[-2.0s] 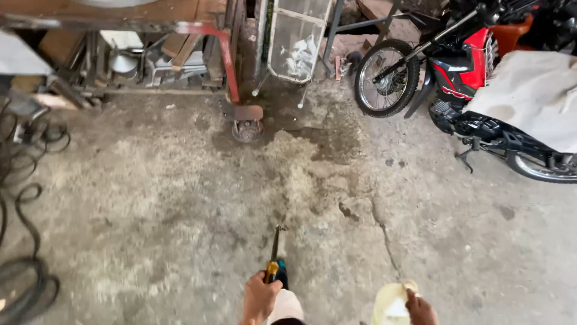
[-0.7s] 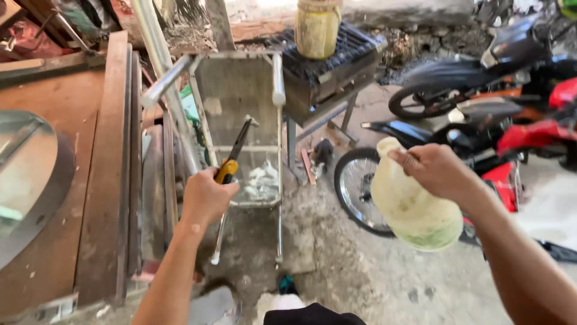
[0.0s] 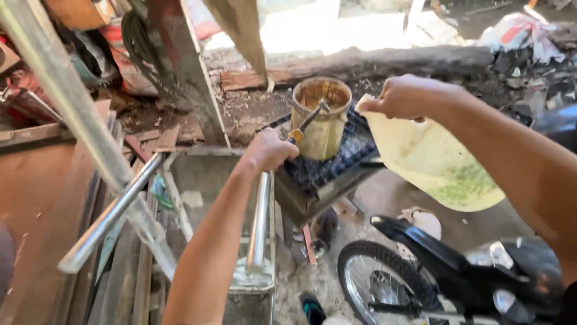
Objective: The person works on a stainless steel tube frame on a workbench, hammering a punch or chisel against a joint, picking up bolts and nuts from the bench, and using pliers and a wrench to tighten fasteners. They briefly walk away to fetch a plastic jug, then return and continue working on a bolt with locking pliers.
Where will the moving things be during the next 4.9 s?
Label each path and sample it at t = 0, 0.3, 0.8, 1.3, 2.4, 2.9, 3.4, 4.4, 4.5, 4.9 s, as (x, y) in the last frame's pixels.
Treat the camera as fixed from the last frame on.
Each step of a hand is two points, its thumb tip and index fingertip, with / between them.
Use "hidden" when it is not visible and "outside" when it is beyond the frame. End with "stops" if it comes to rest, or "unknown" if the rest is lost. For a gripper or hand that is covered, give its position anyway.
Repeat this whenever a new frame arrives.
yellow-handled long-nose pliers: (298, 133) (305, 114) (303, 110) (297, 118) (298, 133) (313, 127) (130, 295) outside outside outside
pale translucent plastic jug: (431, 158) (398, 118) (392, 111) (395, 124) (385, 139) (336, 157) (300, 170) (9, 170) (3, 165) (72, 159)
small steel bolt with nut: (324, 106) (328, 90) (324, 89) (317, 96) (317, 110) (334, 91) (180, 205) outside outside outside
left hand: (291, 149)/(279, 153) (301, 132)/(293, 140) (297, 131)/(291, 135) (293, 133)/(281, 135) (287, 147)/(278, 147) (307, 147)/(294, 151) (151, 318)/(144, 320) outside outside outside
right hand: (359, 105)/(400, 114) (337, 89)/(368, 93) (331, 87)/(359, 87) (336, 88)/(368, 97) (326, 111)/(356, 115) unknown

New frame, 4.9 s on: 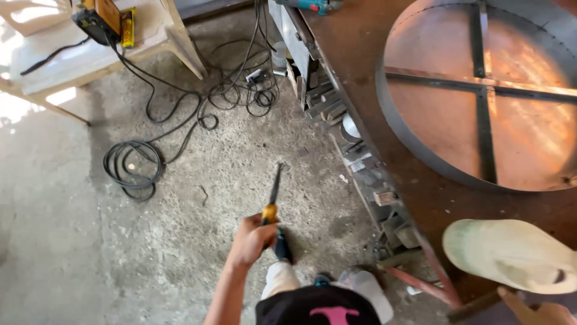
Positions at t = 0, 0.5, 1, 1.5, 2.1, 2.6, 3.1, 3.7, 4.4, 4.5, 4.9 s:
yellow-handled long-nose pliers: (270, 208) (224, 155) (155, 93) (177, 28) (214, 10) outside (296, 22) outside stops
small steel bolt with nut: (282, 164) (239, 119) (170, 71) (202, 13) outside outside outside outside hidden hidden hidden
shiny combination wrench: hidden hidden (353, 35) (353, 35) (353, 35) (353, 35) (353, 35) (353, 35) (353, 35) (353, 35) (345, 51)
left hand: (275, 230)/(277, 230) (241, 175)/(247, 177) (173, 104)/(181, 118) (164, 17)/(174, 27) outside outside outside outside/(312, 1) (351, 17)/(350, 21) (356, 23)/(357, 24) (342, 49)/(351, 54)
right hand: (504, 285)/(517, 279) (242, 208)/(251, 195) (170, 137)/(177, 131) (169, 65)/(176, 65) (193, 32)/(204, 37) outside (271, 24)/(274, 36) outside/(307, 0) (299, 22)/(295, 29) (303, 20)/(299, 27) (317, 25)/(324, 31)

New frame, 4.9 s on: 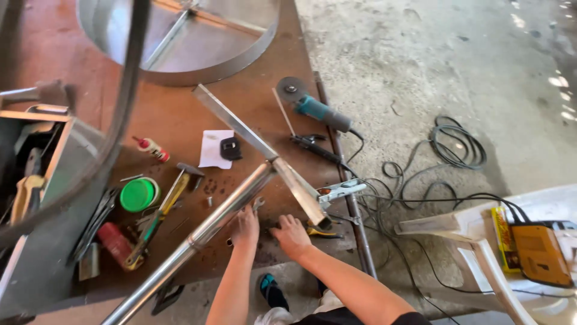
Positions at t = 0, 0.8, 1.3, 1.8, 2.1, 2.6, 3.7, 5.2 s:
small steel bolt with nut: hidden hidden (305, 243) (312, 246) (313, 235) (316, 233) (316, 246) (336, 241)
shiny combination wrench: (252, 211) (231, 235) (293, 263) (303, 282) (306, 278) hidden (308, 284) (323, 281)
dark combination wrench: (341, 218) (341, 218) (341, 218) (341, 218) (341, 218) (341, 218) (341, 218) (356, 256)
left hand: (256, 212)/(248, 205) (243, 230)/(238, 209) (297, 253)/(297, 245) (303, 250)/(307, 242) (307, 243)/(311, 235) (310, 242)/(312, 232) (304, 245)/(313, 244) (326, 240)/(335, 242)
right hand: (280, 236)/(273, 231) (283, 236)/(282, 231) (306, 248)/(305, 239) (315, 250)/(313, 242) (322, 240)/(320, 229) (323, 237)/(323, 229) (318, 256)/(317, 236) (349, 254)/(341, 237)

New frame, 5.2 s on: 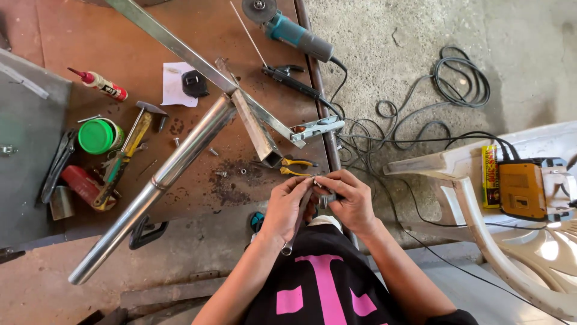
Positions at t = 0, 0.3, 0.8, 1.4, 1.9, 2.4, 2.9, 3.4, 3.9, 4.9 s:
small steel bolt with nut: (316, 181) (314, 182) (312, 184) (309, 185) (313, 184) (312, 189) (318, 199) (318, 204) (316, 197) (308, 192)
shiny combination wrench: (298, 219) (298, 220) (297, 222) (297, 223) hidden hidden hidden hidden (289, 238) (288, 235)
dark combination wrench: (332, 198) (332, 200) (321, 207) (352, 189) (336, 199) (334, 197) (317, 195) (300, 192) hidden hidden
left hand: (306, 180)/(315, 182) (304, 186)/(315, 181) (302, 190)/(313, 184) (297, 186)/(308, 187) (298, 185)/(311, 184) (300, 188)/(311, 185) (309, 197)/(317, 196) (310, 193)/(318, 206) (306, 187)/(317, 196) (299, 180)/(312, 188)
right hand: (328, 195)/(319, 177) (318, 191)/(320, 179) (321, 197)/(315, 182) (346, 194)/(346, 184) (325, 199)/(323, 195) (324, 198)/(322, 188) (330, 199)/(326, 190) (331, 197)/(329, 194) (327, 200)/(329, 192) (319, 193)/(318, 191)

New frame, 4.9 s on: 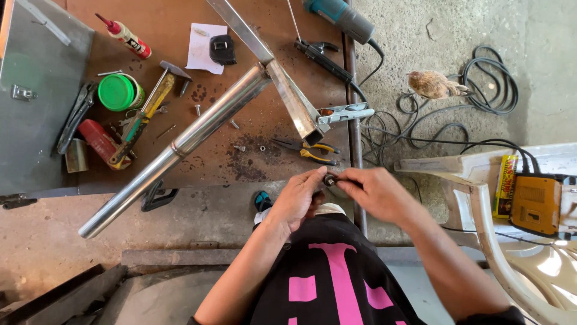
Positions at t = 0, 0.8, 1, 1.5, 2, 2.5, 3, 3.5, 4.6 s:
small steel bolt with nut: (330, 181) (333, 206) (340, 207) (321, 176) (321, 179) (319, 178) (321, 178) (324, 177) (331, 182)
dark combination wrench: hidden hidden hidden (346, 193) (343, 203) (339, 211) (338, 216) (341, 213) (343, 217)
left hand: (322, 167)/(333, 177) (333, 191)/(337, 208) (334, 194)/(337, 206) (313, 166)/(330, 173) (311, 166)/(327, 173) (306, 169)/(323, 175) (308, 170)/(323, 176) (312, 167)/(329, 174) (315, 171)/(334, 176)
right hand: (341, 182)/(340, 181) (346, 213)/(355, 203) (350, 213)/(355, 206) (338, 194)/(335, 199) (326, 188)/(328, 196) (324, 187)/(325, 198) (323, 186)/(324, 201) (325, 188)/(326, 200) (332, 189)/(325, 198)

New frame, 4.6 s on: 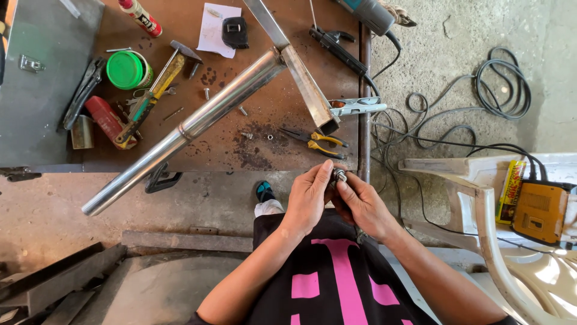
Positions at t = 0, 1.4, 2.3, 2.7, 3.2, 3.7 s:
small steel bolt with nut: (340, 175) (330, 174) (349, 215) (345, 195) (340, 170) (337, 170)
left hand: (325, 164)/(344, 169) (319, 161)/(337, 171) (349, 204)/(347, 219) (346, 183)/(350, 195) (328, 158)/(344, 167) (325, 161)/(340, 167)
right hand: (341, 183)/(333, 191) (333, 184)/(335, 198) (365, 212)/(368, 208) (359, 204)/(363, 198) (347, 182)/(341, 196) (340, 181)/(338, 194)

